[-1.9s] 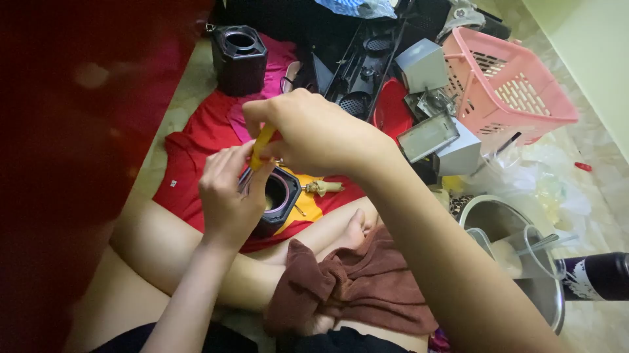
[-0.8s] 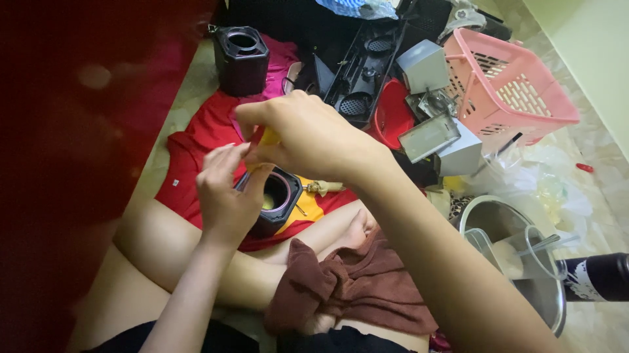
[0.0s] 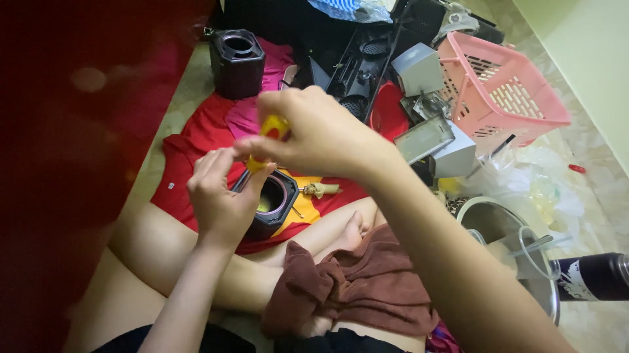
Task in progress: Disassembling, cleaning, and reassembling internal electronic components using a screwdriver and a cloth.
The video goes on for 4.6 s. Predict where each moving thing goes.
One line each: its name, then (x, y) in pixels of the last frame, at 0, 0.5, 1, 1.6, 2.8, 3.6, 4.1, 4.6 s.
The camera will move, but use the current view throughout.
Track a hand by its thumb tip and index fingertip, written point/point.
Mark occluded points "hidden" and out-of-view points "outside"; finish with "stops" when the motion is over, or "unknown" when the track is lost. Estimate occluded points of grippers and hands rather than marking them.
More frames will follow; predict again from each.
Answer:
yellow-handled screwdriver: (261, 149) (254, 151) (255, 150) (254, 131) (312, 206) (301, 223) stops
black speaker front cover with red ring: (269, 195) (269, 195) (269, 195) (269, 195) (269, 193) (269, 202) (257, 201) (265, 189)
black octagonal speaker housing: (265, 211) (265, 211) (265, 211) (265, 211) (267, 206) (268, 214) (254, 211) (264, 198)
left hand: (270, 165)/(250, 155) (263, 168)/(242, 156) (268, 182)/(260, 158) (245, 191)/(241, 174) (269, 217)/(215, 170) (264, 232)/(220, 175) (248, 236)/(201, 166) (274, 227)/(244, 163)
right hand: (242, 148)/(272, 135) (232, 146)/(274, 134) (235, 152)/(256, 148) (234, 139)/(245, 131) (299, 217)/(299, 196) (267, 255)/(258, 166) (257, 231)/(220, 165) (261, 221)/(248, 170)

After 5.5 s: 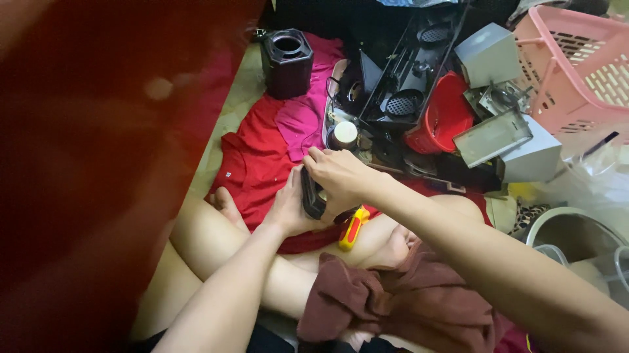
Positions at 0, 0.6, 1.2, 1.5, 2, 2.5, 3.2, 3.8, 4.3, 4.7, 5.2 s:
black speaker front cover with red ring: (320, 191) (406, 149) (423, 211) (389, 222) (314, 211) (312, 219) (291, 228) (275, 243) (273, 242) (276, 241) (308, 243)
black octagonal speaker housing: (316, 199) (331, 196) stops
left hand: (332, 221)/(309, 167) (335, 223)/(312, 169) (299, 219)/(304, 198) (327, 179)/(389, 200) (251, 172)/(322, 162) (333, 205)/(302, 164) (339, 231)/(296, 191) (342, 233)/(326, 199) (344, 224)/(319, 193) (350, 237)/(329, 204) (333, 222)/(299, 180)
right hand: (326, 224)/(314, 164) (349, 158)/(425, 128) (376, 216)/(432, 185) (355, 258)/(392, 190) (373, 191)/(365, 155) (345, 194)/(334, 170) (337, 210)/(329, 199) (343, 231)/(335, 222) (339, 236)/(330, 229) (333, 238)/(325, 233) (327, 238)/(318, 235)

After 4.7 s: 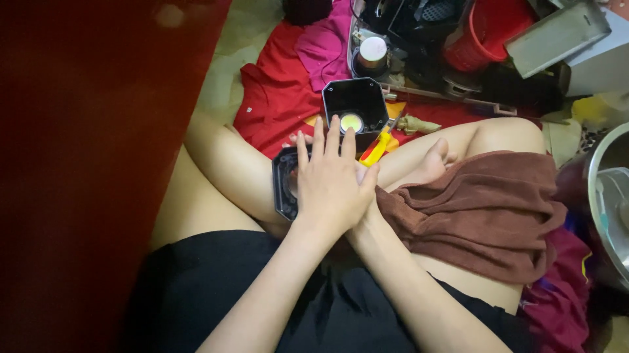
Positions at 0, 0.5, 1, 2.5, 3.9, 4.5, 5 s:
black speaker front cover with red ring: (301, 182) (334, 191) (307, 179) (288, 155) (282, 142) (298, 161) (335, 181)
brown towel: (466, 215) (466, 215) (466, 215) (466, 215) (466, 215) (442, 234) (467, 217)
left hand: (377, 164)/(354, 132) (358, 140)/(319, 98) (370, 165)/(349, 120) (289, 124)/(294, 116) (234, 105)/(290, 93) (276, 123)/(312, 115) (311, 138)/(355, 139)
right hand: (359, 184)/(351, 179) (353, 185)/(344, 182) (352, 192)/(343, 190) (514, 82)/(502, 84) (385, 161)/(410, 177) (377, 178)/(397, 188) (355, 132)/(381, 130)

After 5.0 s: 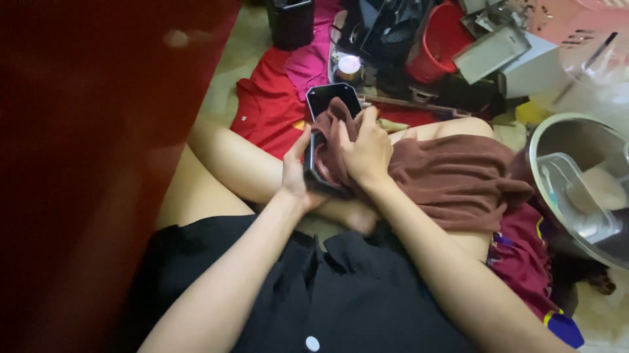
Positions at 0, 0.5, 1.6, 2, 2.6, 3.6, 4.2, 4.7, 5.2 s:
black speaker front cover with red ring: (322, 162) (318, 157) (343, 141) (345, 161) (329, 173) (328, 172) (331, 170) (331, 169) (338, 123)
brown towel: (428, 176) (430, 179) (442, 174) (442, 172) (432, 179) (431, 177) (431, 178) (432, 179) (439, 178)
left hand: (302, 125)/(337, 126) (301, 122)/(330, 117) (344, 143)/(348, 138) (328, 124)/(359, 157) (342, 133)/(325, 165) (334, 129)/(318, 171) (336, 127)/(321, 169) (338, 128)/(322, 167) (322, 117)/(325, 136)
right hand: (338, 125)/(358, 124) (336, 139)/(314, 120) (400, 108)/(395, 101) (398, 124)/(390, 122) (354, 142)/(350, 134) (352, 149)/(349, 127) (359, 134)/(352, 136) (365, 122)/(355, 124) (370, 122)/(417, 127)

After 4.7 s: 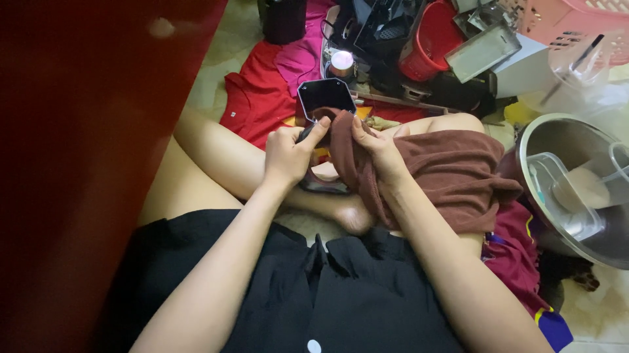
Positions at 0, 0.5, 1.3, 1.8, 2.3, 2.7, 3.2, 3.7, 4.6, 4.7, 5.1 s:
black speaker front cover with red ring: (323, 165) (329, 119) (341, 114) (333, 125) (374, 132) (357, 147) (333, 158) (336, 161) (336, 157) (336, 158) (344, 159)
brown towel: (425, 174) (430, 174) (432, 172) (429, 175) (449, 177) (462, 169) (443, 178) (431, 174) (435, 166) (434, 168) (439, 169)
left hand: (330, 123)/(314, 163) (314, 113)/(317, 132) (315, 118)/(321, 126) (310, 111)/(323, 133) (369, 115)/(366, 140) (346, 122)/(345, 146) (321, 127)/(333, 154) (332, 134)/(337, 157) (333, 140)/(337, 160) (333, 139)/(336, 160) (340, 142)/(343, 160)
right hand: (357, 117)/(347, 120) (362, 118)/(408, 123) (368, 110)/(357, 116) (360, 120)/(351, 123) (418, 115)/(399, 120) (447, 107)/(418, 104) (356, 133)/(365, 100) (347, 114)/(343, 130) (343, 119)/(344, 135) (343, 120)/(345, 134) (349, 122)/(352, 134)

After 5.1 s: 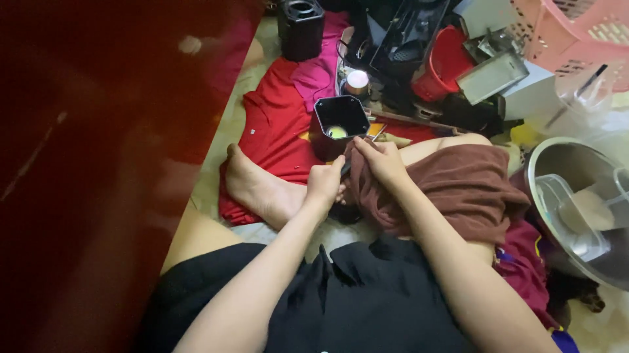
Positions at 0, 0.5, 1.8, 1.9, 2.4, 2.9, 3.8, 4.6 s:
black speaker front cover with red ring: (347, 176) (348, 174) (355, 176) (354, 175) (334, 167) (336, 167) (341, 166) (345, 168)
left hand: (343, 160)/(346, 177) (344, 159)/(347, 180) (343, 142)/(346, 170) (346, 141)/(347, 168) (326, 126)/(340, 152) (356, 143)/(353, 169) (327, 128)/(332, 157) (338, 132)/(333, 150)
right hand: (353, 141)/(355, 152) (355, 143)/(357, 156) (377, 134)/(366, 142) (375, 129)/(366, 139) (330, 148)/(339, 157) (368, 132)/(363, 151) (363, 136)/(361, 146) (375, 138)/(374, 143)

